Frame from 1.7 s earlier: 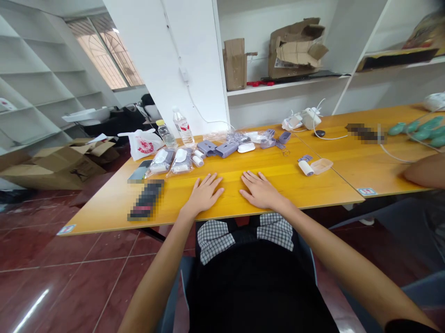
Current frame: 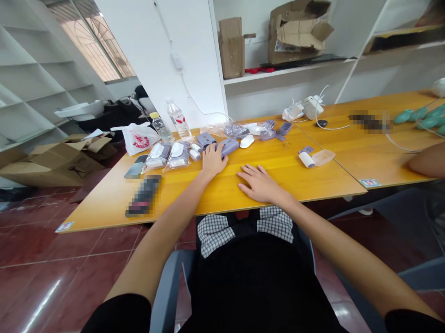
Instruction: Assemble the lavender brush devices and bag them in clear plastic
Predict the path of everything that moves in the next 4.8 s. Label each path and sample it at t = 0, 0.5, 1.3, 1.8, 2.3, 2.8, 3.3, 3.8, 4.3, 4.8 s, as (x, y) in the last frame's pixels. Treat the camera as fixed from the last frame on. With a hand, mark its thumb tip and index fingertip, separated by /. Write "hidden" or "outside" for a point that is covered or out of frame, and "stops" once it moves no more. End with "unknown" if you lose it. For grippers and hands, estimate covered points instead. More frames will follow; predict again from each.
lavender brush device body: (229, 147) (238, 167) (230, 172) stops
white roller head: (195, 154) (195, 154) (195, 154) (195, 154) (195, 154) (197, 158) (201, 165) (214, 173) (209, 171) (213, 169)
left hand: (225, 157)/(223, 146) (228, 180)/(235, 167) unknown
right hand: (239, 185)/(236, 175) (246, 174)/(245, 176) (240, 183)/(238, 165) (241, 183)/(239, 166) (241, 182)/(240, 165) (245, 177)/(247, 160) unknown

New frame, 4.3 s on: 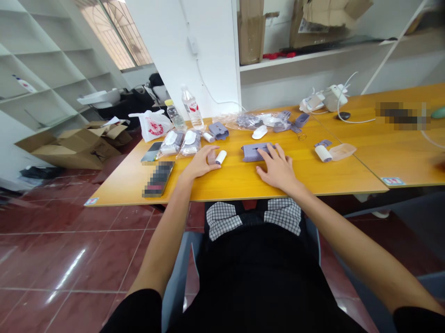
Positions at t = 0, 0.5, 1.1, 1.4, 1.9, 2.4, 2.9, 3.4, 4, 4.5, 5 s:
lavender brush device body: (256, 152) (256, 152) (261, 161) (259, 161) (259, 163) (258, 163) (258, 165) (258, 164) (258, 165) (259, 166) (259, 170)
white roller head: (220, 158) (224, 157) (237, 169) (238, 167) (239, 166) (238, 166) (239, 166) (238, 165) (239, 166) (240, 167) (241, 172)
left hand: (221, 166)/(220, 148) (225, 166)/(228, 152) (240, 180)/(241, 163) (238, 179)/(241, 159) (239, 177)/(240, 154) (240, 177)/(239, 153) (241, 178)/(240, 153) (241, 176)/(241, 154) (242, 176)/(244, 170) (240, 177)/(245, 170) (241, 182)/(243, 176)
right hand: (258, 167)/(259, 151) (258, 167)/(258, 151) (260, 171)/(266, 162) (259, 173)/(263, 162) (259, 174)/(261, 161) (259, 175)/(260, 163) (259, 176)/(260, 164) (259, 176)/(260, 163) (257, 178)/(260, 165) (259, 179)/(262, 164) (260, 182)/(259, 166)

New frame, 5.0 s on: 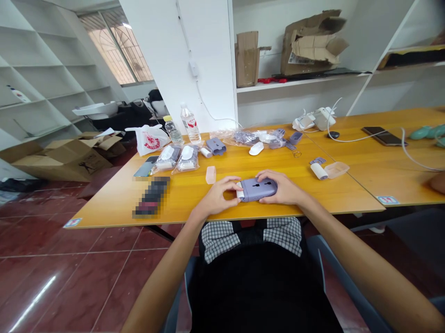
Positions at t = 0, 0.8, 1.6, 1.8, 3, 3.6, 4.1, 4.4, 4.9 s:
left hand: (240, 201)/(242, 194) (241, 200)/(243, 191) (241, 200)/(244, 192) (241, 200)/(243, 191) (243, 203)/(245, 187) (242, 196)/(244, 189) (241, 195)/(242, 188) (242, 199)/(241, 185) (238, 198)/(237, 195)

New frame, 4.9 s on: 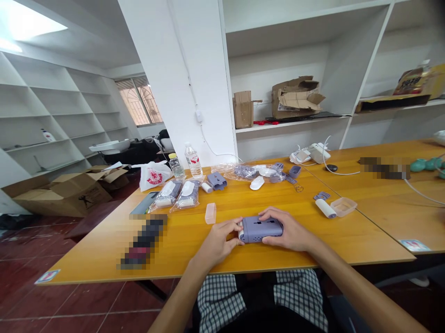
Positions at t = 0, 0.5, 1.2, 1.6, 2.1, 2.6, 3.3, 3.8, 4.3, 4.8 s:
translucent plastic cap: (211, 213) (211, 213) (211, 213) (211, 213) (211, 213) (211, 213) (213, 215) (222, 218) (241, 224) (243, 225)
left hand: (243, 243)/(242, 239) (243, 243)/(242, 234) (243, 244)/(244, 234) (245, 241)/(244, 231) (244, 238)/(244, 226) (243, 238)/(244, 220) (215, 221)/(221, 216) (221, 229)/(224, 211) (244, 239)/(247, 217) (244, 240)/(247, 216)

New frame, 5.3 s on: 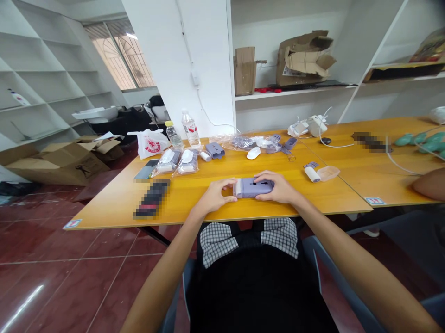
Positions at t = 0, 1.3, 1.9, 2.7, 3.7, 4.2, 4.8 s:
lavender brush device body: (257, 188) (253, 187) (254, 185) (254, 178) stops
white roller head: (238, 188) (236, 188) (237, 187) (237, 176) stops
translucent plastic cap: (236, 188) (235, 188) (235, 187) (237, 176) stops
left hand: (237, 199)/(240, 182) (243, 199)/(241, 181) (241, 196)/(242, 177) (230, 188)/(230, 176) (224, 188)/(224, 180) (224, 188)/(224, 179) (224, 188)/(223, 174)
right hand: (255, 198)/(254, 184) (252, 196)/(249, 177) (252, 194)/(249, 176) (257, 186)/(255, 169) (277, 179)/(275, 169) (277, 179)/(275, 169) (277, 179)/(275, 166)

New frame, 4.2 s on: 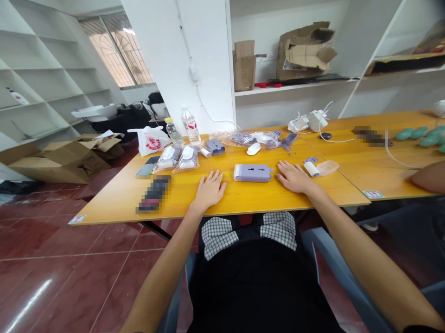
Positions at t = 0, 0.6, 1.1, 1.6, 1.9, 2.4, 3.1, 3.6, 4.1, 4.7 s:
lavender brush device body: (254, 173) (254, 173) (254, 173) (254, 173) (253, 173) (244, 167) stops
white roller head: (237, 172) (237, 172) (237, 172) (237, 172) (236, 171) (228, 167) (229, 165) (228, 166) hidden hidden
translucent plastic cap: (236, 172) (236, 172) (236, 172) (236, 172) (235, 171) (227, 167) stops
white oval brush pad: (253, 148) (253, 148) (253, 148) (253, 147) (258, 156) (259, 156) (253, 154) (251, 154) (249, 156) (246, 157)
left hand: (224, 184)/(224, 175) (224, 184)/(223, 170) (230, 172)/(234, 164) (235, 166)/(240, 155) (242, 184)/(248, 165) (235, 178)/(239, 160) (236, 176)/(235, 149) (237, 176)/(236, 152) (237, 172)/(236, 155) (237, 172)/(237, 155)
right hand: (276, 175)/(275, 165) (276, 174)/(274, 161) (263, 161)/(260, 155) (256, 156)/(252, 149) (255, 160)/(256, 155) (261, 162)/(256, 153) (252, 162)/(250, 153) (252, 161)/(248, 154) (252, 155)/(250, 154) (249, 157)/(247, 157)

